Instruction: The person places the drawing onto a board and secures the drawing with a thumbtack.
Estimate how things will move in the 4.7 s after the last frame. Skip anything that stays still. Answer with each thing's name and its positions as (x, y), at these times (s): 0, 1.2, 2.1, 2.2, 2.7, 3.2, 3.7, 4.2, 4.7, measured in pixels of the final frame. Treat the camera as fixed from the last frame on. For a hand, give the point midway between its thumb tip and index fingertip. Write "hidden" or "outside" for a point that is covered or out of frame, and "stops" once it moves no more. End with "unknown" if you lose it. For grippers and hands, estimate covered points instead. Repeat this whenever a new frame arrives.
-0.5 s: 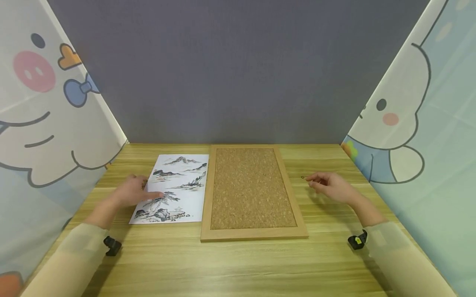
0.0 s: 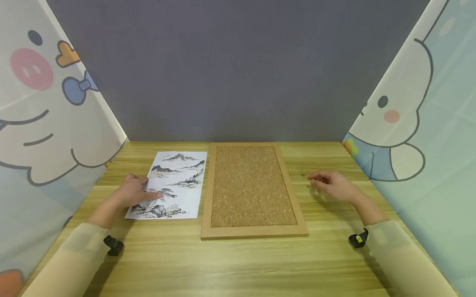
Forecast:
ink landscape drawing on white paper: (170, 183) (171, 172) (196, 163) (196, 164) (197, 166) (195, 166) (205, 168) (210, 171) (210, 173)
small dark thumbtack: (303, 175) (303, 175) (303, 175) (303, 175) (303, 175) (303, 175) (303, 175) (269, 157) (268, 157)
left hand: (146, 189) (142, 180) (165, 170) (165, 170) (165, 171) (165, 171) (175, 171) (181, 173) (180, 174)
right hand: (313, 183) (316, 181) (314, 177) (308, 171) (287, 157) (275, 156) stops

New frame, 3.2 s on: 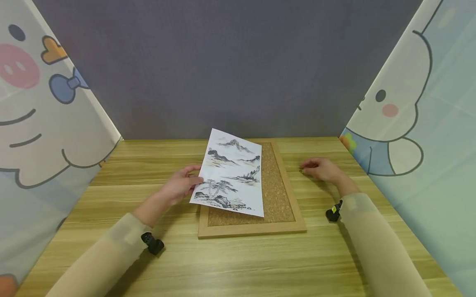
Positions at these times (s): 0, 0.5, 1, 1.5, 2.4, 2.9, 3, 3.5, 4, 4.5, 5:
ink landscape drawing on white paper: (231, 173) (239, 176) (245, 179) stops
small dark thumbtack: (300, 171) (300, 171) (300, 170) (299, 170) (300, 165) (298, 162) (297, 162) (294, 162) (289, 159) (278, 156) (262, 151)
left hand: (201, 175) (210, 176) (216, 179) (216, 180) (216, 188) (215, 189) (215, 190) (215, 189) (218, 191) (218, 193) (221, 199)
right hand: (304, 170) (302, 171) (302, 172) (302, 171) (302, 165) (299, 163) (299, 163) (297, 161) (291, 159) (278, 156) (262, 150)

